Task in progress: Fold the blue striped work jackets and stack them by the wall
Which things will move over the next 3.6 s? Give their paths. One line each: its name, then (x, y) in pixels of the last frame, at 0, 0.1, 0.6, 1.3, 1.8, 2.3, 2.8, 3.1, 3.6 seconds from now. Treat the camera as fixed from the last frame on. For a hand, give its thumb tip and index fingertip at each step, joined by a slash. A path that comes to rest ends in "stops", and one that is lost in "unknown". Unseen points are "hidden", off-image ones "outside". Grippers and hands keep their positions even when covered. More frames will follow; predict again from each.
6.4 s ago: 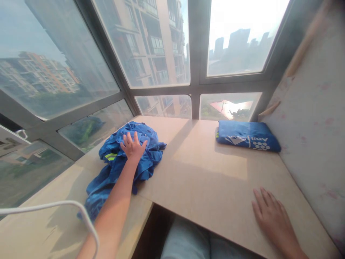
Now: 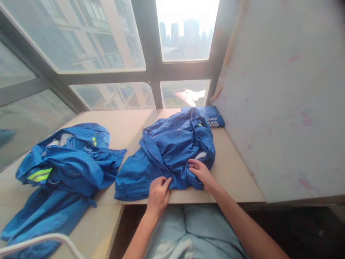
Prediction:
blue work jacket with reflective stripes: (170, 153) (169, 153) (169, 153) (176, 160) stops
left hand: (164, 189)/(171, 178) (165, 189)/(171, 179) (162, 187)/(166, 183) (164, 186)/(170, 181) (165, 199)/(166, 197) (169, 186)/(169, 193) (168, 186)/(169, 198) (170, 186)/(169, 197) (171, 191)/(171, 200)
right hand: (189, 169)/(187, 161) (190, 169)/(189, 161) (220, 170)/(219, 159) (207, 156)/(206, 146) (180, 189)/(178, 183) (174, 186)/(169, 186) (172, 191)/(166, 194) (173, 190)/(167, 192) (174, 191)/(170, 193)

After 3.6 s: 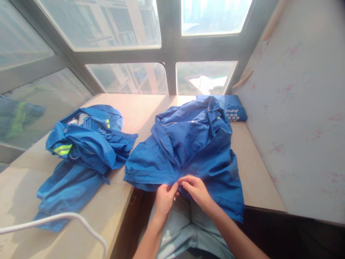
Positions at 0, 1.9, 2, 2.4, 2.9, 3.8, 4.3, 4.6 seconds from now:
blue work jacket with reflective stripes: (187, 153) (189, 156) (190, 154) (193, 165) (193, 163) (196, 156) (193, 155) (191, 158)
left hand: (179, 182)/(178, 190) (166, 107)/(165, 108) (164, 100)/(163, 99) (201, 145)/(203, 142) (194, 132)/(200, 126) (207, 121)/(204, 121) (198, 125)/(197, 122) (201, 128)/(198, 129)
right hand: (182, 183)/(178, 183) (221, 103)/(224, 101) (228, 95)/(230, 93) (205, 115)/(206, 114) (219, 127)/(220, 127) (222, 130)/(220, 128) (221, 129)/(220, 129) (204, 129)/(201, 128)

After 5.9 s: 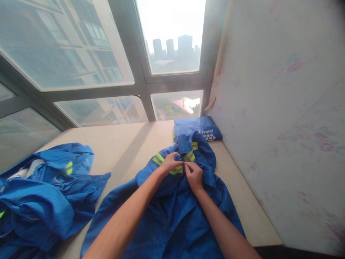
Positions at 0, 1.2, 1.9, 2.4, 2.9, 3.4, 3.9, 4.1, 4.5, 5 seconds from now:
blue work jacket with reflective stripes: (175, 201) (176, 204) (173, 200) (148, 197) (136, 163) (138, 178) stops
left hand: (183, 162)/(181, 158) (195, 181)/(193, 165) (168, 165)/(170, 161) (95, 130)/(97, 125) (107, 103)/(104, 96) (63, 203)/(75, 191) unknown
right hand: (187, 165)/(182, 163) (182, 139)/(184, 136) (200, 137)/(199, 137) (192, 72)/(193, 74) (112, 62)/(108, 36) (177, 177)/(173, 165) (173, 200)/(171, 185) (183, 205)/(172, 189) (196, 182)/(190, 177) (196, 192)/(188, 183)

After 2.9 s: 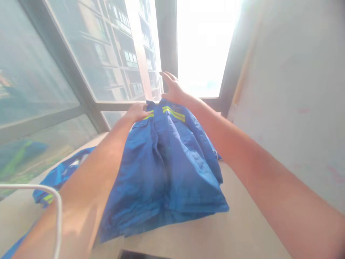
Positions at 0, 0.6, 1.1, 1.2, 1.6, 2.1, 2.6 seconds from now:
blue work jacket with reflective stripes: (164, 167) (161, 182) (161, 182) (161, 182) (163, 184) (163, 182) (165, 181)
left hand: (151, 117)/(149, 112) (104, 190)/(110, 183) unknown
right hand: (164, 93)/(165, 78) (195, 187)/(192, 175) (191, 209)/(189, 194) (200, 216)/(190, 198) (214, 196)/(208, 189) (213, 205)/(205, 196) (214, 203)/(207, 196)

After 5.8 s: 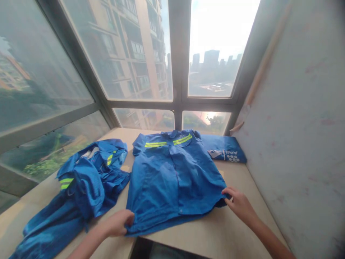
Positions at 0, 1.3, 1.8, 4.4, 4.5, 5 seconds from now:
blue work jacket with reflective stripes: (174, 179) (173, 189) (175, 188) (178, 190) (177, 190) (176, 187)
left hand: (139, 197)/(138, 191) (171, 211)/(175, 198) (174, 187)/(173, 178) (170, 152)/(169, 148) (170, 151)/(169, 147) (174, 168)/(172, 160)
right hand: (227, 199)/(222, 198) (182, 214)/(176, 206) (183, 212)/(180, 205) unknown

